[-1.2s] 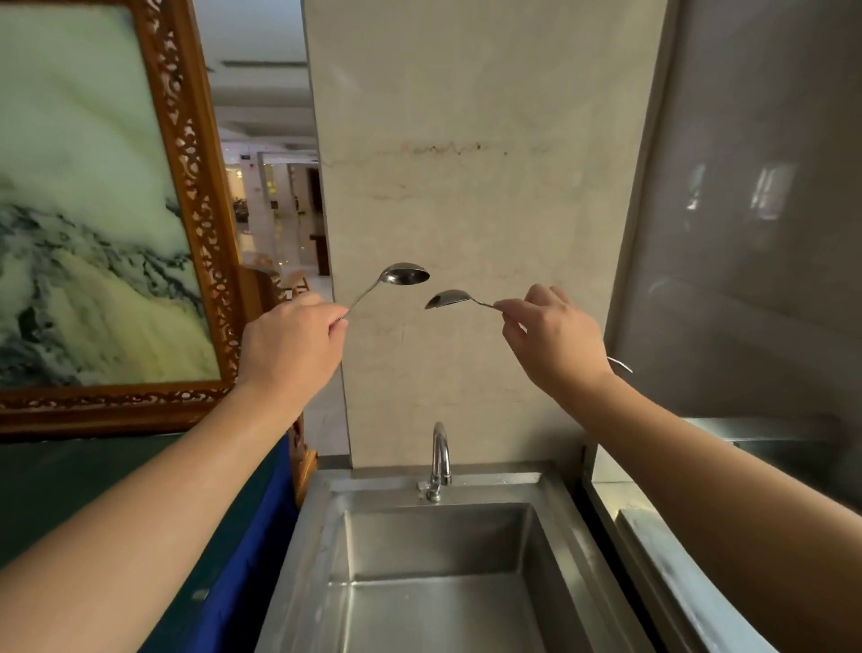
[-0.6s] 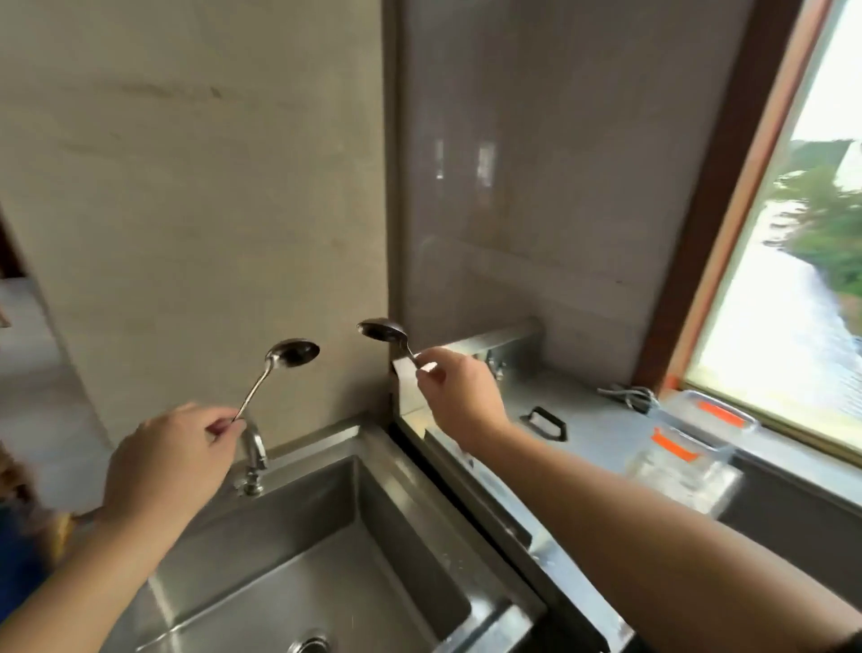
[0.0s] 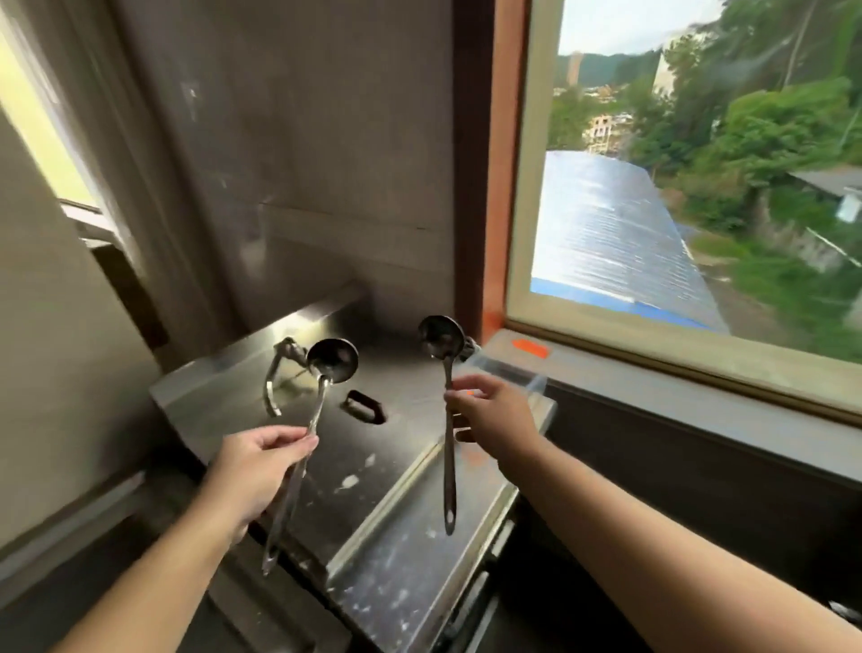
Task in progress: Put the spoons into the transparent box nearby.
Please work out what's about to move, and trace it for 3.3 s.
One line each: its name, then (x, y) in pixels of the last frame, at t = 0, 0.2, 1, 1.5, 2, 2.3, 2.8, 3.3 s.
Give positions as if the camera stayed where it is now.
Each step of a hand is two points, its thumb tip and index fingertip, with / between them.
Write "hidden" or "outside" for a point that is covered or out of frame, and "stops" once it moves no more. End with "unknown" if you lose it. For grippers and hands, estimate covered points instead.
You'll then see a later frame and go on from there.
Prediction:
small steel ladle spoon: (314, 421) (438, 378) (504, 360) (504, 372) (496, 370) stops
steel ladle spoon with patterned handle: (448, 411) (548, 382) (588, 355) (547, 361) (527, 361) (521, 358) (514, 386) (508, 392)
left hand: (319, 439)/(315, 437) (440, 392)/(437, 394) (502, 369)/(491, 368) (486, 374)/(483, 370) (506, 342)/(506, 362) (516, 370)/(525, 377) (504, 383)/(515, 395) (503, 384)/(511, 399)
right hand: (447, 399)/(443, 393) (547, 374)/(544, 369) (586, 345)/(582, 342) (548, 354)/(544, 352) (532, 358)/(532, 356) (522, 363)/(521, 359) (513, 376)/(523, 393) (510, 383)/(523, 401)

